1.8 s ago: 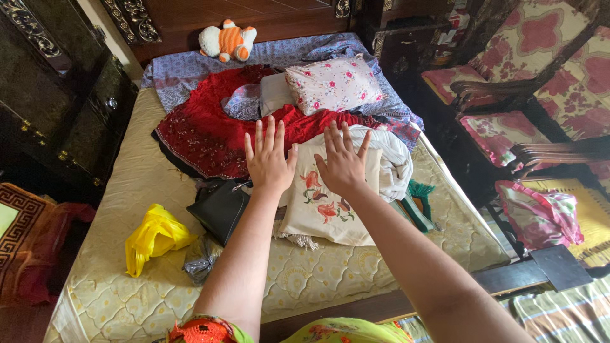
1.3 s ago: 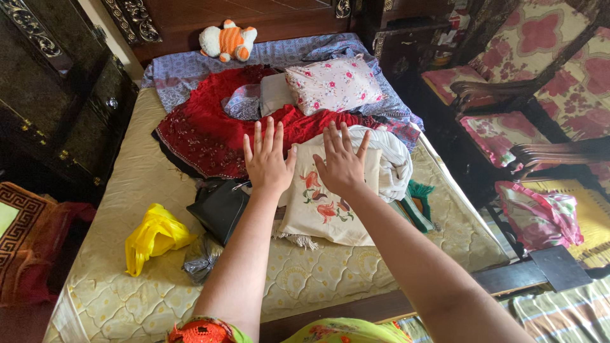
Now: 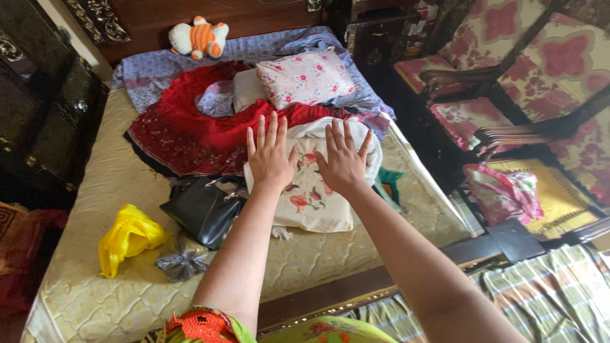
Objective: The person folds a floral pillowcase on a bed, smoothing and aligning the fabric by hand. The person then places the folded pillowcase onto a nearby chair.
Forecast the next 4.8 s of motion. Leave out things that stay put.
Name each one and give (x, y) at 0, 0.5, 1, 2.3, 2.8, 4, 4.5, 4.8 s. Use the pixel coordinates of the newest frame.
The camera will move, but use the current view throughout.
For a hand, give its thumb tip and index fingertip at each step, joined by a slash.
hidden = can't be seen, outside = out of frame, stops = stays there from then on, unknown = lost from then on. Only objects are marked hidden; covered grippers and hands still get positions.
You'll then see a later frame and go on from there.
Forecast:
left hand: (297, 146)/(282, 117) (358, 157)/(342, 129) (400, 169)/(388, 142) (478, 130)/(470, 107) (504, 130)/(490, 110) (507, 131)/(500, 111) (530, 134)/(519, 117) (528, 142)/(513, 127)
right hand: (317, 153)/(331, 125) (376, 163)/(390, 135) (426, 173)/(440, 147) (500, 139)/(515, 122) (532, 136)/(541, 118) (532, 140)/(544, 127) (559, 142)/(567, 128) (559, 144)/(564, 130)

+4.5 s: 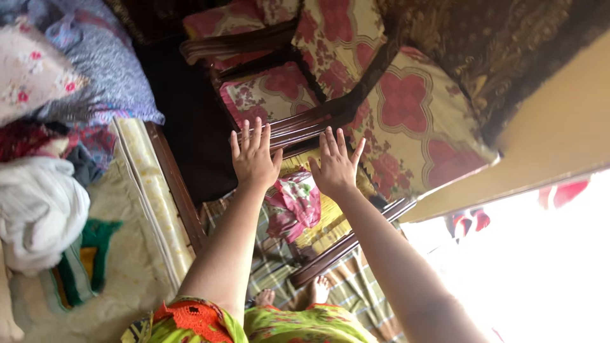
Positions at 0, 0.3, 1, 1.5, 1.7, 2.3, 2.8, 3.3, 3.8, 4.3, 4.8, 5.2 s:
pink floral ruffled pillowcase: (294, 205) (294, 205) (294, 205) (294, 205) (294, 205) (294, 205) (292, 150) (264, 131) (255, 131) (189, 224) outside outside
left hand: (280, 149)/(266, 123) (293, 151)/(275, 130) (280, 153)/(272, 136) (283, 159)/(277, 144) (282, 163)/(277, 147) (285, 164)/(280, 149) (284, 175)/(284, 160) (249, 140)/(247, 137) (234, 125)/(225, 120) (165, 148)/(148, 163) (65, 293)/(35, 299) outside
right hand: (310, 158)/(326, 132) (321, 155)/(331, 129) (286, 161)/(292, 143) (287, 164)/(295, 151) (289, 169)/(296, 157) (292, 177)/(298, 169) (295, 165)/(294, 165) (273, 132)/(269, 132) (261, 120)/(260, 107) (197, 120)/(191, 111) (80, 147)/(58, 151) outside

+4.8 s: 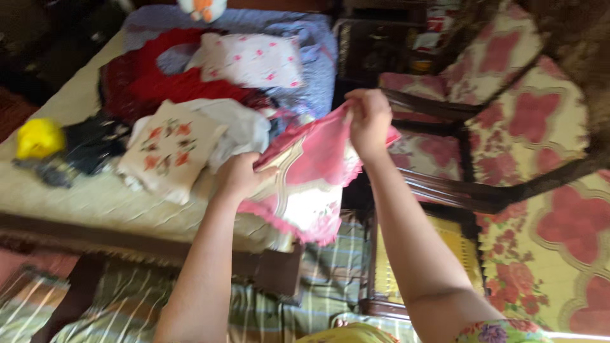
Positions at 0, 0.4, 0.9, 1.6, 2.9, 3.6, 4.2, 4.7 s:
pink floral ruffled pillowcase: (307, 176) (188, 195) (117, 207) (59, 173) (93, 130) (90, 113) (80, 114) (73, 99)
left hand: (278, 171)/(262, 165) (149, 190)/(153, 187) (54, 180)/(56, 179) (95, 132)/(107, 127) (151, 93)/(158, 100) (125, 81)/(135, 76) (106, 72)/(102, 68) (109, 66)/(102, 60)
right hand: (357, 102)/(350, 96) (274, 115)/(266, 106) (205, 120)/(195, 113) (106, 123)/(109, 121) (127, 121)/(140, 104) (130, 80)/(134, 82) (143, 106)/(151, 94) (195, 124)/(202, 117)

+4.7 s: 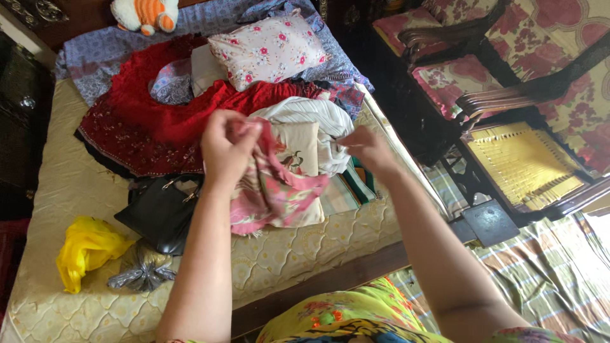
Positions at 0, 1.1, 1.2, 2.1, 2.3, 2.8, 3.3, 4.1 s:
pink floral ruffled pillowcase: (270, 186) (324, 182) (327, 164) (364, 206) (356, 213) (365, 205) stops
cream cushion with embroidered flowers: (291, 167) (291, 167) (291, 167) (291, 167) (291, 167) (291, 167) (262, 155) (264, 124)
left hand: (255, 127)/(243, 123) (266, 142)/(267, 137) (265, 132)/(265, 131) (301, 237)/(301, 229) (287, 225)/(281, 206) (268, 184)/(259, 160) (272, 177)/(264, 154) (261, 162)/(246, 144)
right hand: (346, 151)/(345, 140) (408, 151)/(409, 149) (422, 128)/(422, 126) (418, 248)/(425, 231) (383, 226)/(396, 197) (301, 175)/(312, 162) (302, 172)/(318, 164) (281, 132)/(293, 129)

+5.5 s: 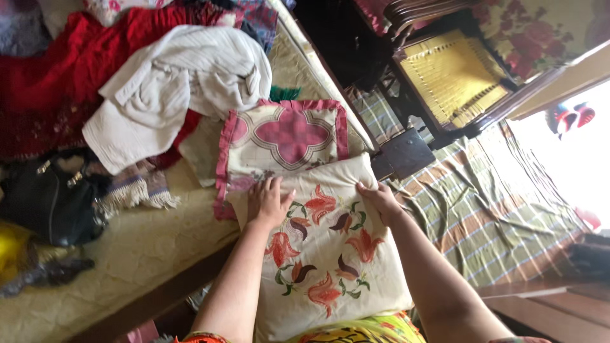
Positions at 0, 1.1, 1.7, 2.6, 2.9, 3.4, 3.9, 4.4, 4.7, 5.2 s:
pink floral ruffled pillowcase: (284, 152) (284, 152) (283, 141) (285, 141) (290, 142) (290, 148) (295, 150) (297, 150) (294, 151) (299, 158)
cream cushion with embroidered flowers: (322, 248) (337, 255) (340, 250) stops
left hand: (293, 189)/(279, 176) (307, 212)/(282, 188) (293, 187)/(271, 174) (268, 171)/(262, 170) (276, 175)/(265, 165) (234, 197)/(226, 196) (231, 209)/(223, 198) (234, 206)/(226, 193) (240, 208)/(230, 197) (247, 230)/(235, 223)
right hand: (358, 184)/(358, 185) (303, 172)/(307, 173) (311, 149)/(311, 141) (333, 136)/(331, 127) (348, 129)/(350, 140) (364, 141)/(368, 145) (372, 148)/(376, 136) (371, 142)/(376, 132) (368, 148)/(368, 143) (370, 161)/(367, 157)

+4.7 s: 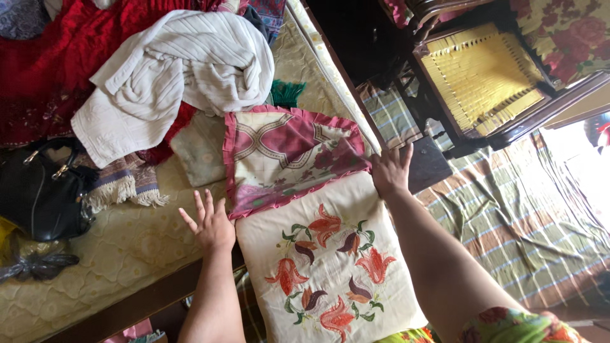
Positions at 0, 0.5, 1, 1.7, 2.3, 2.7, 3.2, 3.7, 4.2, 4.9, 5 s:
pink floral ruffled pillowcase: (294, 157) (297, 165) (294, 170) (294, 168) (296, 175) (296, 174) (298, 179) (297, 177) (298, 180) (308, 178) (310, 179)
cream cushion with embroidered flowers: (330, 269) (330, 269) (329, 273) (327, 267) (321, 271) (323, 265) (328, 267) (332, 268) (330, 265) (316, 280) (318, 284)
left hand: (230, 213)/(222, 200) (236, 236)/(225, 228) (233, 247)/(228, 241) (235, 235)/(230, 232) (237, 230)/(230, 227) (239, 228)/(233, 226) (243, 235)/(237, 231) (240, 236)/(238, 229) (247, 249)/(242, 239) (245, 223)/(241, 218) (248, 221)/(241, 215)
right hand: (374, 161)/(375, 156) (373, 178)/(371, 173) (371, 184)/(367, 178) (377, 181)/(371, 175) (367, 195)/(363, 182) (365, 200)/(364, 186) (371, 200)/(375, 191) (376, 195)/(378, 181) (374, 195)/(376, 181) (293, 234)/(269, 207) (276, 235)/(254, 208)

